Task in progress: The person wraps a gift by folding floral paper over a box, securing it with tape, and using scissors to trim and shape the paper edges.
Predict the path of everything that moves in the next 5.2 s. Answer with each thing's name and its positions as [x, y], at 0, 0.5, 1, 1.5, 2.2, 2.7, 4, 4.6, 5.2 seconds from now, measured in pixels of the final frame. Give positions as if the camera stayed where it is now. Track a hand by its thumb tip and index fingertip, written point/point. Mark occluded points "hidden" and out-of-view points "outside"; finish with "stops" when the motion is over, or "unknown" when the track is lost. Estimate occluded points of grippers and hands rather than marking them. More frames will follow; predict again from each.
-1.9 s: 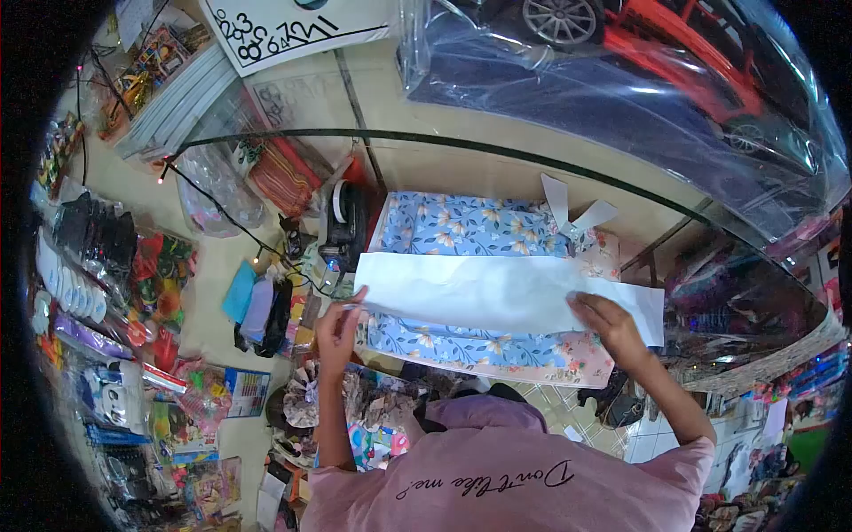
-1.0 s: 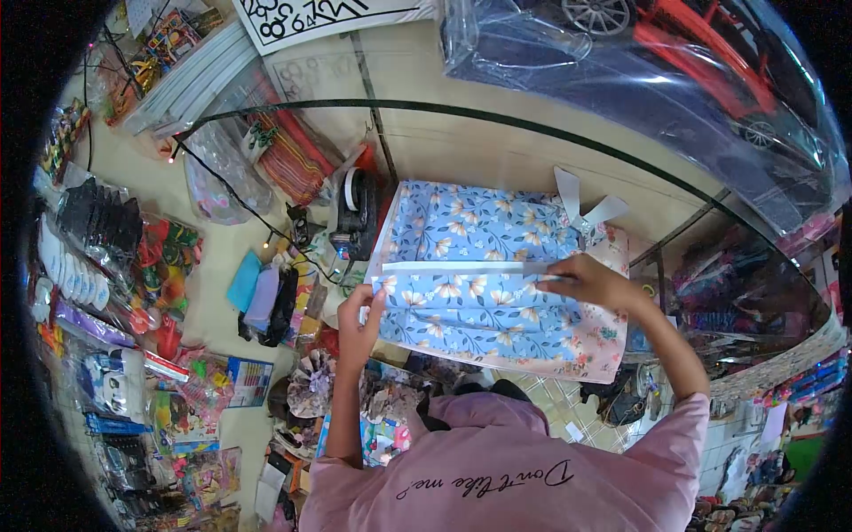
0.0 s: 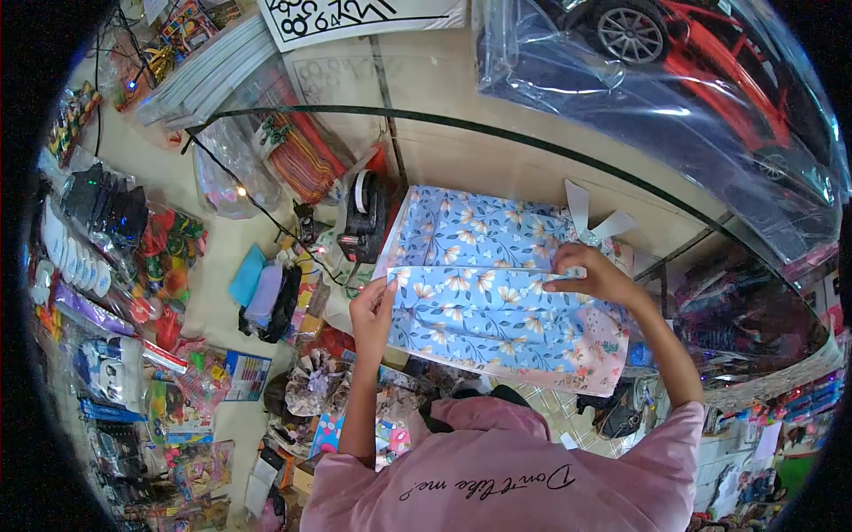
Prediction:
blue floral wrapping paper strip: [526, 286] [529, 285] [532, 285] [539, 280] [546, 282] stops
left hand: [393, 284]/[396, 279] [391, 276]/[387, 262] [397, 259]/[386, 231] [504, 323]/[507, 282] [508, 328]/[506, 286] [498, 327]/[500, 284] [411, 278]/[409, 270] [414, 285]/[407, 272] [371, 286]/[358, 264]
right hand: [550, 293]/[564, 280] [544, 290]/[562, 278] [542, 289]/[559, 275] [543, 287]/[558, 274] [539, 277]/[537, 250] [505, 331]/[507, 282] [498, 353]/[485, 304] [466, 341]/[449, 295] [469, 344]/[449, 299]

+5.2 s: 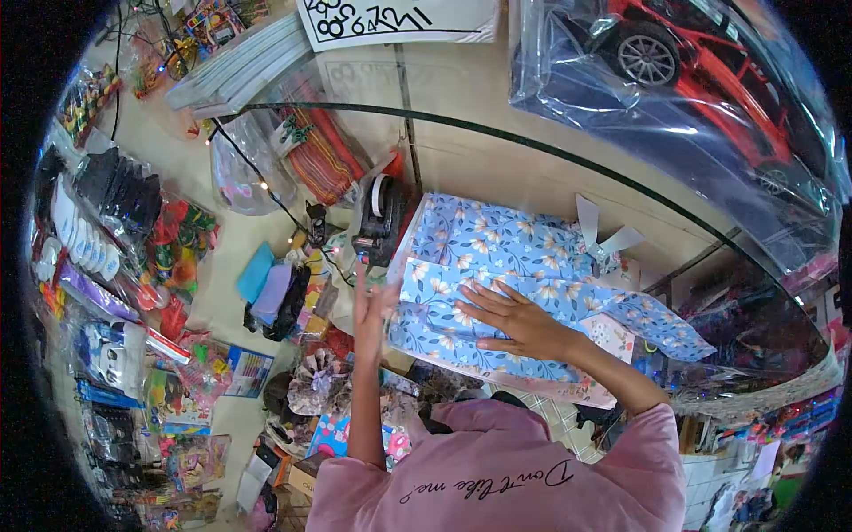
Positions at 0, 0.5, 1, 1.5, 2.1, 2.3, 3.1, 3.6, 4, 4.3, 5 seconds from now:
blue floral wrapping paper strip: [556, 295] [566, 301] [575, 301] [558, 304] [567, 312] [560, 312] [547, 321] [556, 323] [546, 316] [555, 320] [560, 316]
left hand: [384, 288]/[371, 266] [496, 328]/[463, 281] unknown
right hand: [479, 348]/[461, 304] [483, 358]/[472, 301] [535, 364]/[530, 316] [498, 366]/[492, 333] [614, 336]/[615, 316] [607, 342]/[605, 322] [602, 340]/[594, 338] [612, 321]/[609, 311] [635, 337]/[627, 319] [647, 344]/[638, 326] [644, 342]/[634, 327]

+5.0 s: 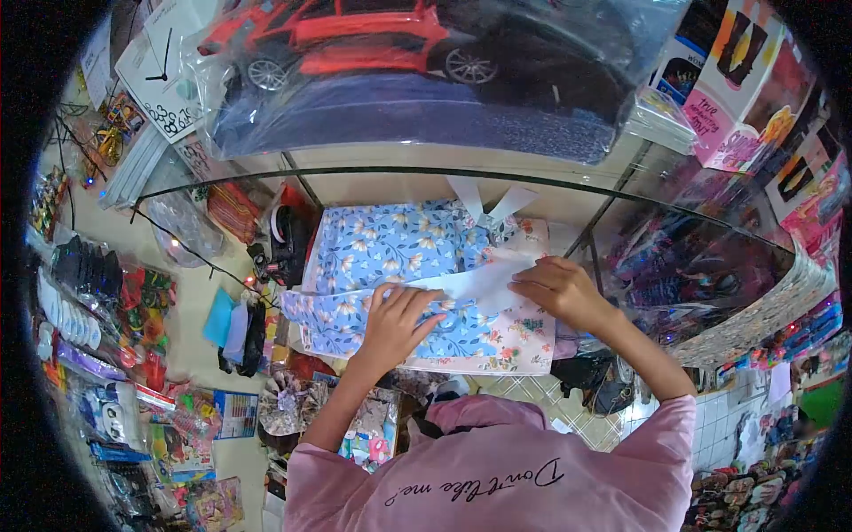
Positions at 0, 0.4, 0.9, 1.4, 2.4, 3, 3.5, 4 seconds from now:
blue floral wrapping paper strip: [426, 293] [421, 300] [412, 312] [374, 299] [363, 291] [351, 297] stops
left hand: [440, 319]/[436, 297] [431, 339]/[440, 327] [420, 341]/[417, 327] [369, 306]/[365, 295] [378, 312]/[392, 295] [388, 316]/[393, 307] [380, 311]/[382, 305] [373, 301]/[378, 296]
right hand: [535, 300]/[515, 287] [527, 333]/[505, 316] [506, 346]/[489, 328] [477, 296]/[461, 274] [484, 293]/[462, 279] [496, 262]/[485, 255] [501, 249]/[496, 245] [498, 266]/[490, 255]

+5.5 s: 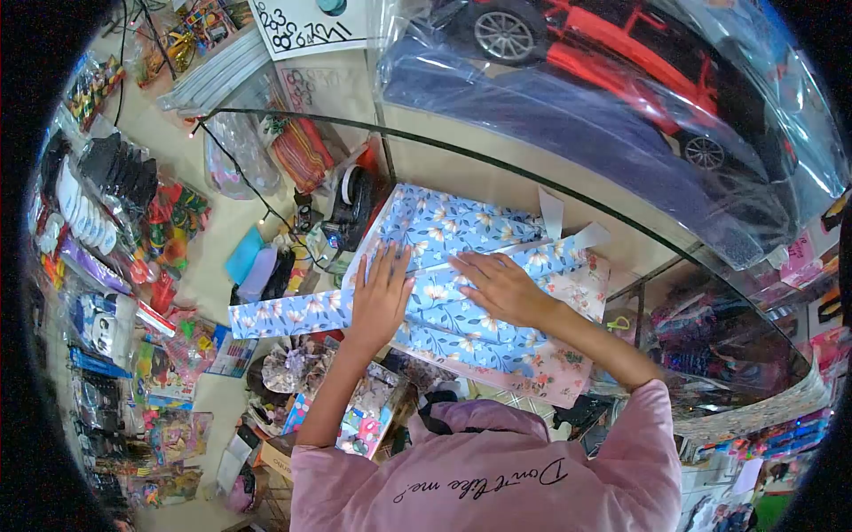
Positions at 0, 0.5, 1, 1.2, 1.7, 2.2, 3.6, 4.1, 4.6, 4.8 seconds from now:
blue floral wrapping paper strip: [419, 287] [420, 282] [430, 284] [457, 282] [470, 272] [473, 278] [478, 280] [465, 277] stops
left hand: [411, 282]/[404, 250] [405, 278]/[392, 265] [424, 273]/[404, 282] [457, 270]/[438, 274] [495, 259]/[480, 230] [492, 262]/[479, 227] [494, 306]/[499, 266] [476, 295]/[482, 263] [437, 276]/[443, 243] [428, 268]/[424, 233]
right hand: [464, 292]/[454, 262] [456, 273]/[450, 249] [472, 287]/[499, 275] [504, 285]/[527, 282] [541, 290]/[552, 283] [539, 295]/[558, 284] [482, 320]/[496, 270] [474, 328]/[491, 274] stops

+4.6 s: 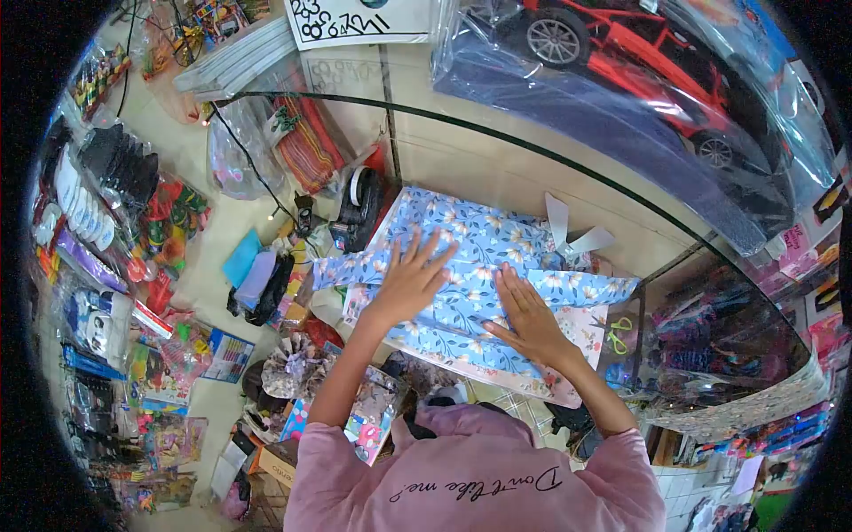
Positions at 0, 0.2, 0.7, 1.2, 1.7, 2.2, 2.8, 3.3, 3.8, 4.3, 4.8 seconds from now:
blue floral wrapping paper strip: [473, 279] [471, 279] [465, 272] [461, 274] [489, 281] [492, 279] [499, 282] [489, 280] [471, 281] [485, 282] [489, 283]
left hand: [448, 277]/[454, 244] [439, 269]/[435, 234] [430, 265]/[428, 231] [401, 257]/[396, 247] [461, 265]/[451, 255] [468, 271]/[476, 236] [388, 256]/[380, 228] [405, 301]/[410, 262] [433, 322]/[434, 313] [438, 324]/[449, 299] [452, 298]/[455, 271]
right hand: [486, 329]/[502, 275] [487, 326]/[501, 273] [443, 319]/[451, 269] [446, 322]/[453, 268] [506, 332]/[522, 291] [468, 315]/[478, 271] [458, 324]/[479, 272] [408, 294]/[414, 262] [445, 248]/[414, 242] [468, 331]/[467, 300] [464, 342]/[468, 301]

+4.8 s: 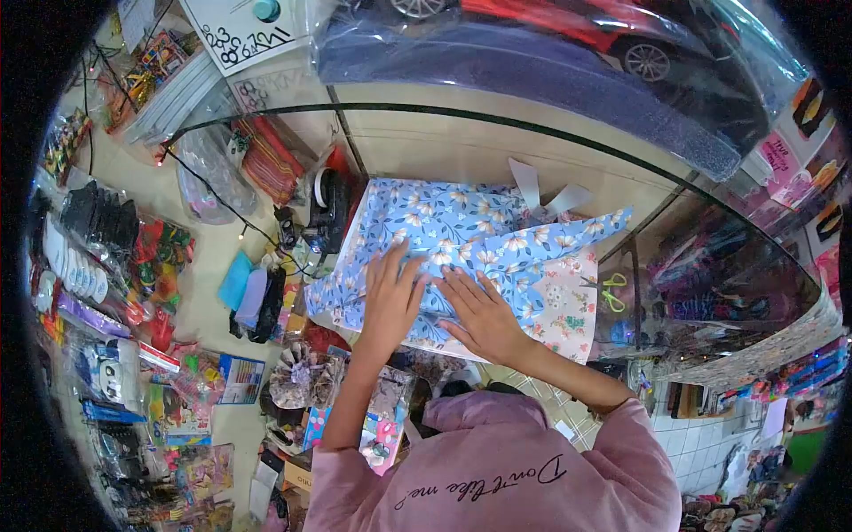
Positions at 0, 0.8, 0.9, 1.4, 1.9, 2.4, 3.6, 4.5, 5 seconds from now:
blue floral wrapping paper strip: [459, 259] [453, 255] [455, 253] [439, 261] [440, 262] [438, 271] stops
left hand: [424, 281]/[422, 254] [411, 266]/[407, 249] [410, 266]/[407, 247] [427, 305]/[424, 269] [410, 278]/[401, 263] [449, 291]/[435, 254] [465, 293]/[442, 254] [455, 300]/[434, 255] [477, 305]/[423, 257]
right hand: [444, 323]/[441, 282] [448, 283]/[432, 264] [450, 281]/[433, 265] [468, 265]/[453, 254] [520, 257]/[521, 228] [524, 275]/[525, 277] [517, 246]/[532, 267] [443, 312]/[445, 266] [483, 288]/[478, 253]

